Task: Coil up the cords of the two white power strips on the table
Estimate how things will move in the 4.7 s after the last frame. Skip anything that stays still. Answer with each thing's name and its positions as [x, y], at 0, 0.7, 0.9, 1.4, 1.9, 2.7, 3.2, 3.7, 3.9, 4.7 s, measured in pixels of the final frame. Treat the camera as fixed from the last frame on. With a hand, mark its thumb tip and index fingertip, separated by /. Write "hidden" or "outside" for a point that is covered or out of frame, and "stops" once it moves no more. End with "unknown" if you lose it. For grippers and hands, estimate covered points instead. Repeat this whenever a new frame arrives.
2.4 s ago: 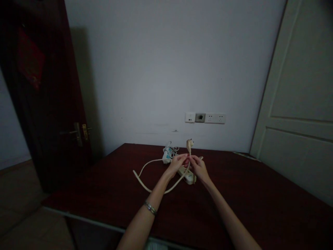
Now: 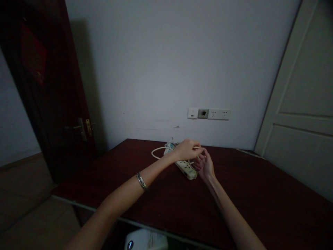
left hand: [202, 149]/[200, 153] [182, 162]/[184, 164] [185, 158]/[186, 156] [180, 157]/[182, 155] [182, 155]/[183, 161] [175, 151]/[178, 153] [178, 153]/[180, 156] [177, 153]/[180, 157] [180, 155]/[181, 160] [183, 168]/[184, 171]
right hand: [203, 150]/[195, 156] [197, 154]/[195, 157] [196, 156]/[194, 158] [190, 157]/[190, 155] [187, 157]/[188, 157] [191, 155]/[191, 154] [188, 161]/[188, 157] [190, 168]/[184, 166] [190, 167]/[186, 167] [188, 161]/[187, 156]

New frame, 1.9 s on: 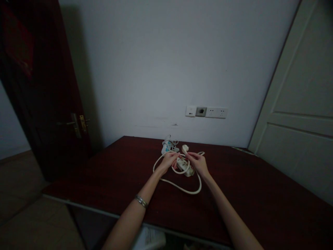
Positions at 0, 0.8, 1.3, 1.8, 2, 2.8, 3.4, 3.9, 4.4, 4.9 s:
left hand: [180, 153]/[181, 158] [174, 149]/[176, 150] [176, 150]/[179, 154] [176, 150]/[178, 155] [178, 153]/[179, 157] [181, 166]/[182, 169] [178, 156]/[178, 158] [192, 162]/[192, 157] [193, 154]/[195, 160] [186, 154]/[185, 157]
right hand: [186, 155]/[186, 154] [189, 153]/[189, 152] [187, 159]/[186, 155] [188, 165]/[182, 164] [189, 164]/[184, 165] [187, 159]/[186, 154] [189, 151]/[187, 150] [196, 139]/[197, 139] [192, 134]/[193, 136] [190, 130]/[191, 133]

